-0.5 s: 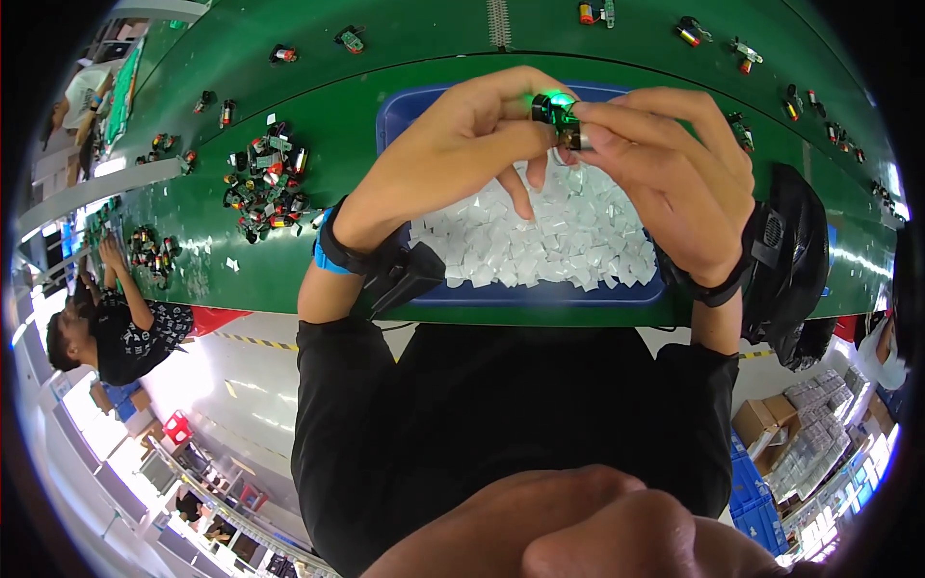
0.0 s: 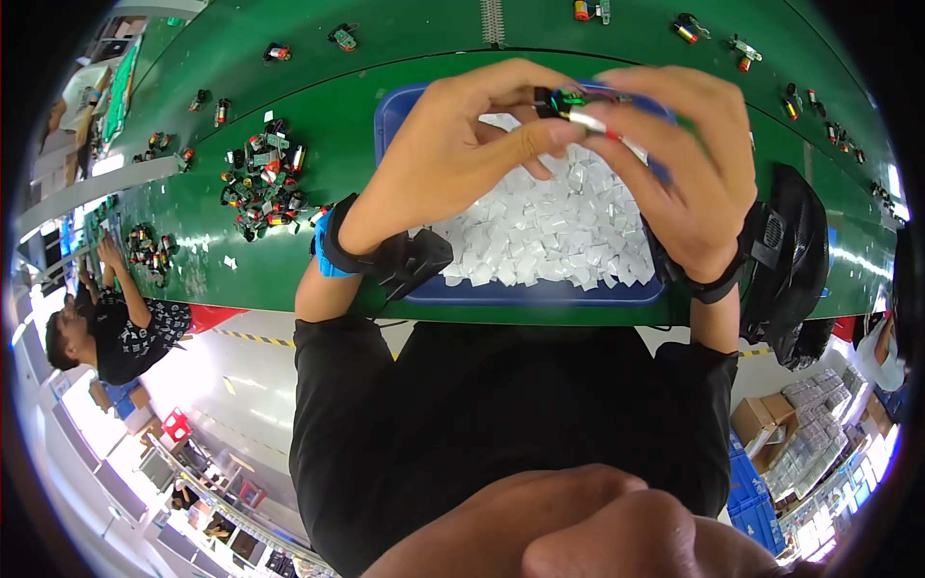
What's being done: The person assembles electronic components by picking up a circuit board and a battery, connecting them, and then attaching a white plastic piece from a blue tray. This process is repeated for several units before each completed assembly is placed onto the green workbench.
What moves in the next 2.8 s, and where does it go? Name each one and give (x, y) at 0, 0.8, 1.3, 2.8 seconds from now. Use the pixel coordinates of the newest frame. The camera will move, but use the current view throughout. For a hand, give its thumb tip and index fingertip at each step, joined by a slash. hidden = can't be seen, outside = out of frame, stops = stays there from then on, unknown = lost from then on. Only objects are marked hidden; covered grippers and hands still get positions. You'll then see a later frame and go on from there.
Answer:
circuit board assembly with battery: (575, 113) (576, 108) (503, 11) hidden
left hand: (568, 133)/(577, 90) (562, 118)/(579, 77) (515, 20)/(507, 24) (533, 197)/(541, 172)
right hand: (608, 131)/(617, 106) (596, 124)/(588, 91) (598, 91)/(565, 69) (589, 200)/(580, 182)

